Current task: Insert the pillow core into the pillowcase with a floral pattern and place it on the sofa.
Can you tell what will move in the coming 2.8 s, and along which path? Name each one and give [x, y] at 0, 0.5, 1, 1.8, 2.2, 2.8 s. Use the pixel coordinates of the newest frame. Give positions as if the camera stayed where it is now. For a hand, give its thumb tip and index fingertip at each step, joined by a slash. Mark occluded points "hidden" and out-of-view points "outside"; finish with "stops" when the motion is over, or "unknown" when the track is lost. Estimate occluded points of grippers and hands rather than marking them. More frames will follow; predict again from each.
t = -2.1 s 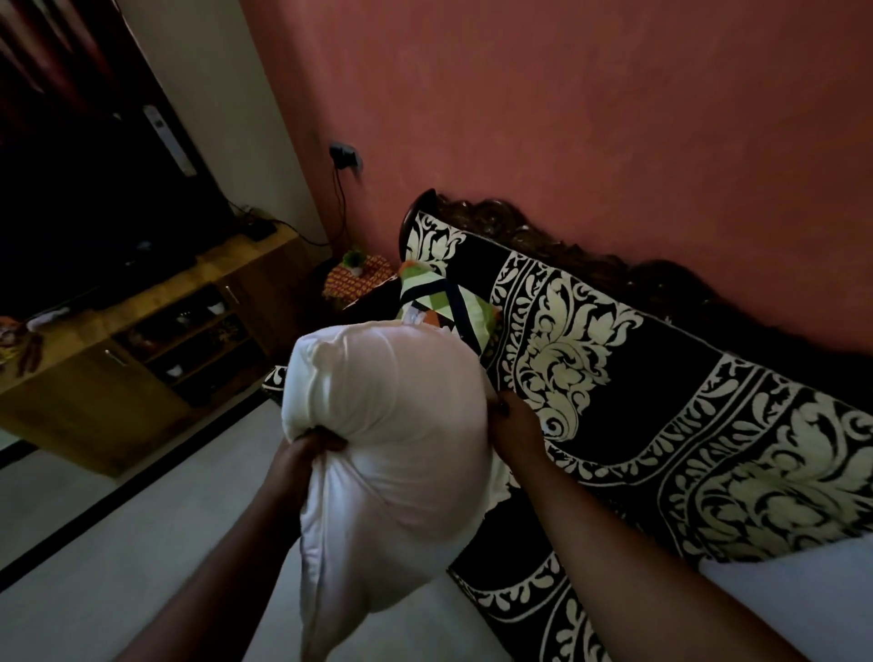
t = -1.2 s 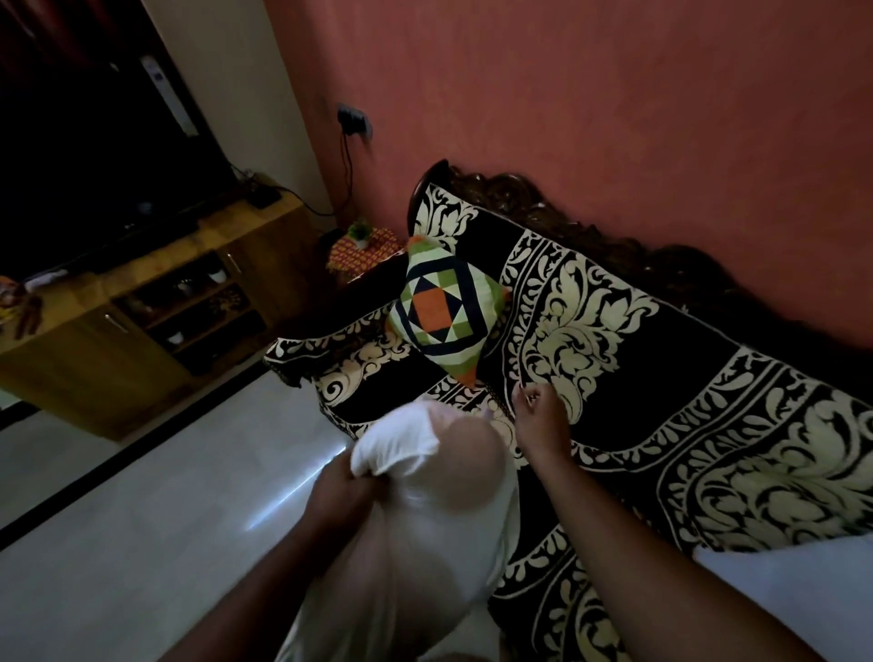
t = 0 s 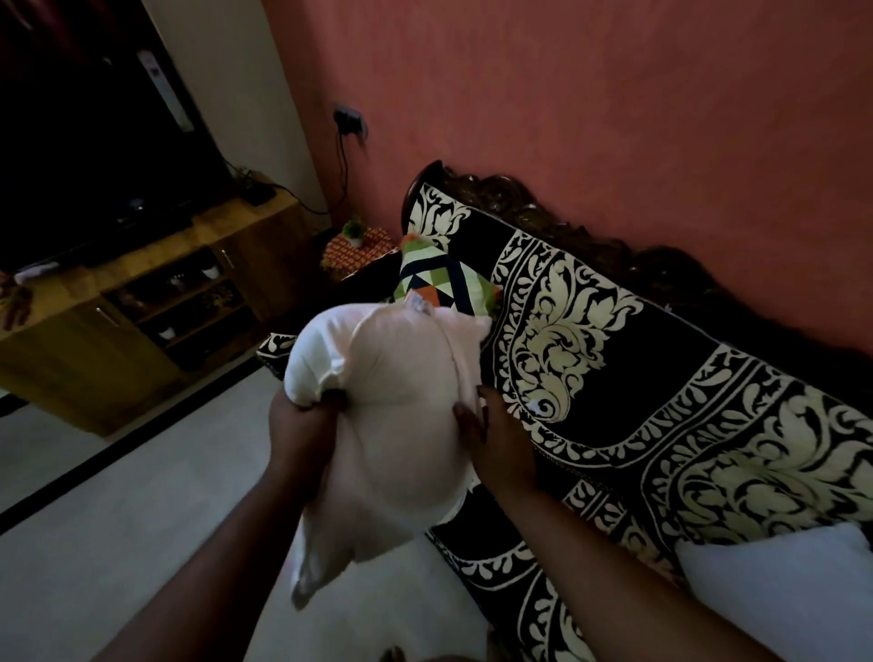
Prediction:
white pillow core: [386, 430] [343, 393] [329, 376] [473, 338] [429, 407] [443, 416]
floral pillowcase: [467, 375] [432, 384] [436, 393] [368, 334] [345, 431] [336, 352]
left hand: [341, 400]/[334, 377] [256, 357]/[237, 355] [275, 356]/[252, 353] [440, 422]/[430, 363] [355, 329]/[353, 336] [435, 333]/[427, 358]
right hand: [458, 404]/[469, 394] [425, 458]/[421, 458] [373, 473]/[385, 489] [442, 374]/[451, 374] [455, 408]/[470, 391] [407, 441]/[436, 407]

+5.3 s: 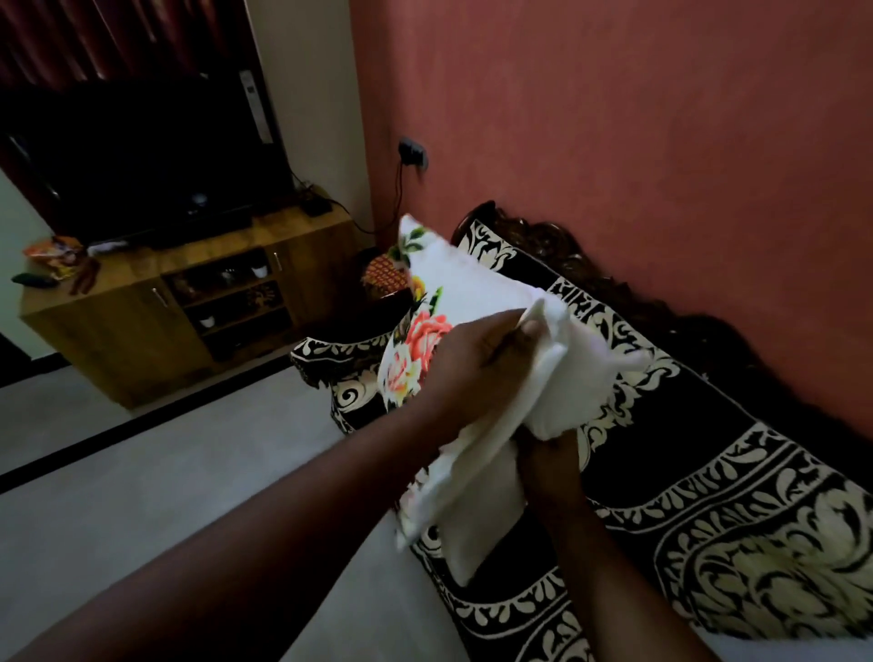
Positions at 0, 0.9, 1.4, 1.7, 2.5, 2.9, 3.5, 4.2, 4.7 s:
white pillow core: [559, 396] [637, 347] [577, 374] [567, 387] [548, 370] [539, 362] [463, 490] [509, 449] [540, 471]
floral pillowcase: [443, 334] [529, 406] [478, 449] [468, 440] [457, 357] [470, 375] [398, 498] [512, 514] [536, 528]
left hand: [536, 331]/[545, 344] [569, 554]/[521, 557] [540, 330]/[514, 340] [508, 335]/[494, 371] [576, 349]/[549, 388] [518, 460]/[466, 376] [416, 441]/[427, 441] [456, 491]/[445, 482] [450, 511]/[485, 508]
right hand: [506, 408]/[525, 389] [634, 386]/[636, 372] [530, 419]/[546, 389] [507, 421]/[560, 384] [541, 390]/[530, 386] [505, 382]/[532, 369] [438, 491]/[471, 473] [524, 471]/[526, 432] [561, 493]/[549, 458]

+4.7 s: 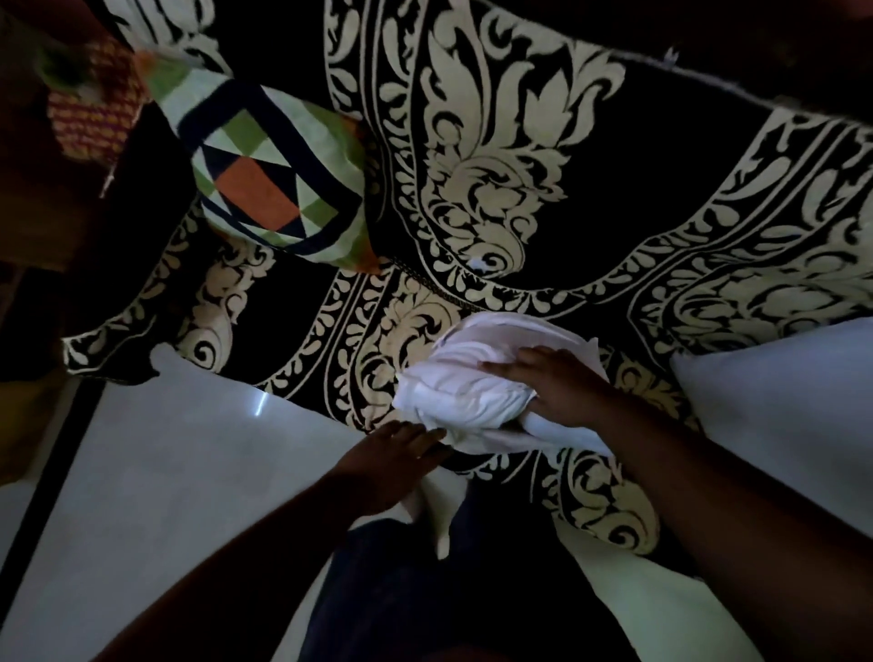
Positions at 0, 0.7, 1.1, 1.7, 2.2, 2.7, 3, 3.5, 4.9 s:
white pillow core: [471, 386] [511, 366] [535, 368] [566, 349] [591, 334] [583, 350] [594, 342] hidden hidden
floral pillowcase: [498, 430] [457, 402] [463, 377] [489, 347] [522, 327] [526, 337] [533, 345] [552, 361] [517, 372]
left hand: [391, 489]/[430, 448] [424, 407]/[432, 394] [420, 388]/[423, 373] [467, 314]/[462, 326] [524, 340]/[528, 290] [530, 337]/[525, 334] [541, 363]/[552, 311] [566, 389]/[546, 369] [567, 389]/[575, 347]
right hand: [511, 399]/[474, 360] [463, 397]/[495, 339] [478, 404]/[458, 385] [500, 374]/[488, 353] [539, 383]/[538, 371] [518, 407]/[551, 386] [586, 391]/[586, 373] [616, 365]/[630, 382] [568, 334]/[577, 337]

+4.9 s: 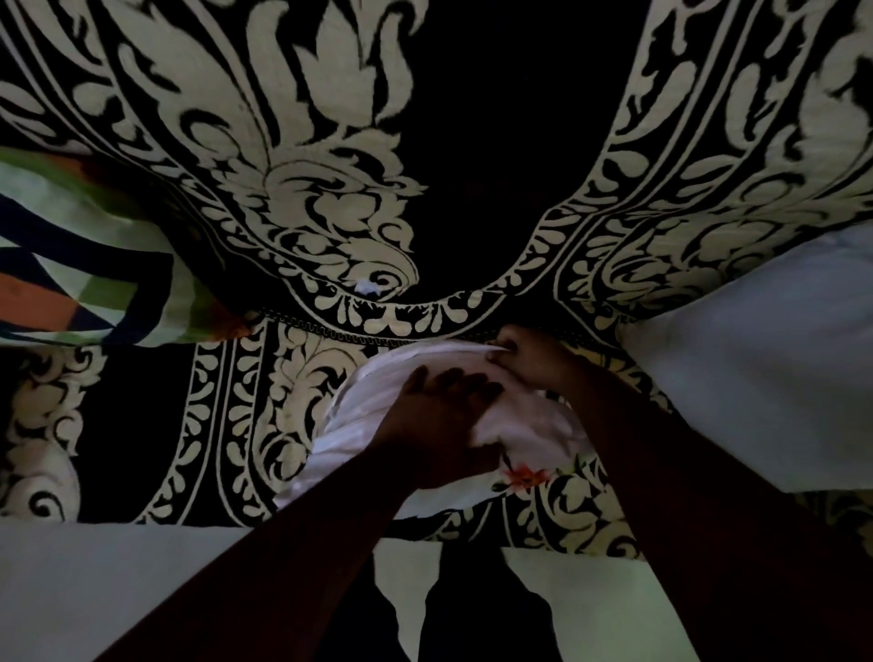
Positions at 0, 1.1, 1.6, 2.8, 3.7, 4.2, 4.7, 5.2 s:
floral pillowcase: [436, 430] [417, 413] [396, 359] [419, 403] [424, 406] [417, 403] [420, 404] [413, 404]
left hand: [499, 450]/[497, 379] [456, 466]/[442, 383] [423, 362]/[412, 290] [354, 488]/[334, 478] [361, 451]/[307, 400] [372, 367]/[336, 360] [374, 371]/[331, 361] [382, 381]/[347, 349]
right hand: [489, 353]/[501, 354] [408, 360]/[427, 342] [409, 308]/[431, 280] [490, 464]/[517, 452] [524, 408]/[541, 388] [504, 330]/[498, 338] [502, 343]/[505, 345] [421, 382]/[443, 342]

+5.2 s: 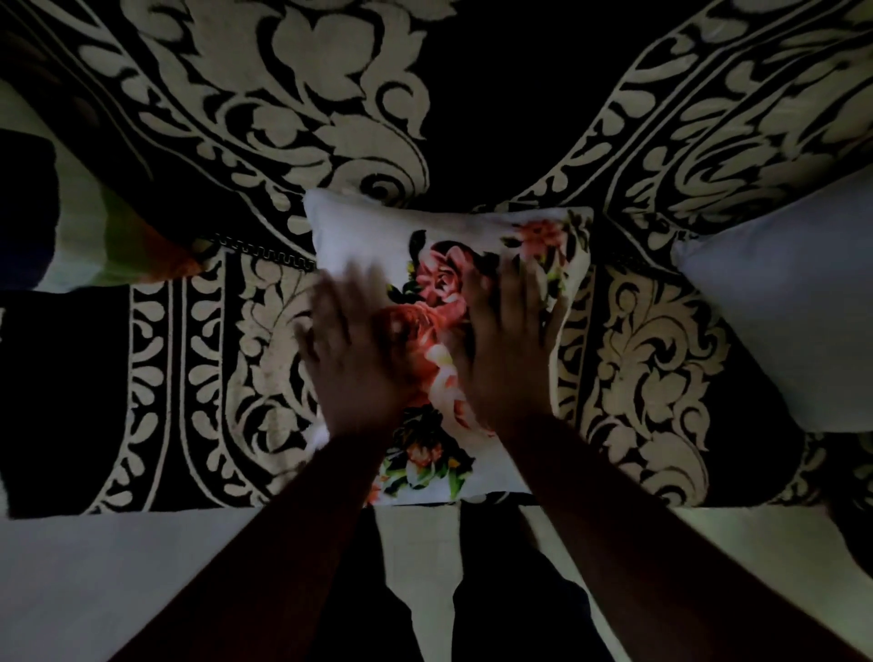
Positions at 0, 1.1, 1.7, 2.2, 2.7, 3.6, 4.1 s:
floral pillowcase: [439, 352] [446, 349] [443, 301] [444, 351] [438, 344] [517, 136] [505, 164]
left hand: [394, 323]/[343, 281] [433, 362]/[425, 313] [435, 251]/[405, 211] [442, 308]/[430, 247] [366, 231]/[327, 210] [343, 7]/[284, 13] outside
right hand: [449, 322]/[476, 266] [461, 352]/[474, 302] [453, 241]/[477, 206] [439, 304]/[435, 241] [533, 233]/[561, 230] [737, 49]/[748, 60] [781, 30]/[755, 60]

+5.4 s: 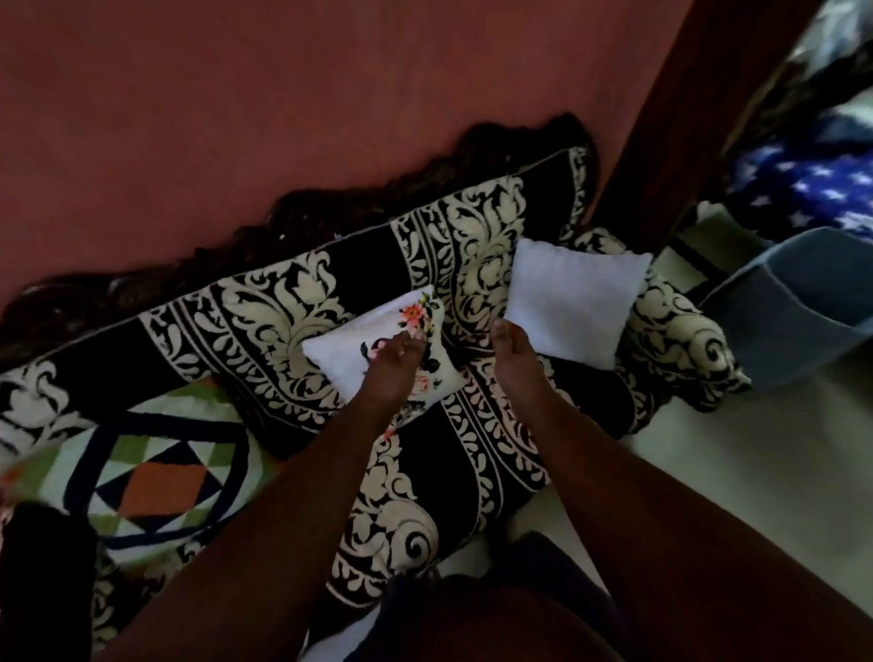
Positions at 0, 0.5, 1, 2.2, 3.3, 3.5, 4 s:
left hand: [424, 339]/[420, 347] [866, 251]/[784, 245] outside outside outside outside outside
right hand: [495, 324]/[494, 327] outside outside outside outside outside outside

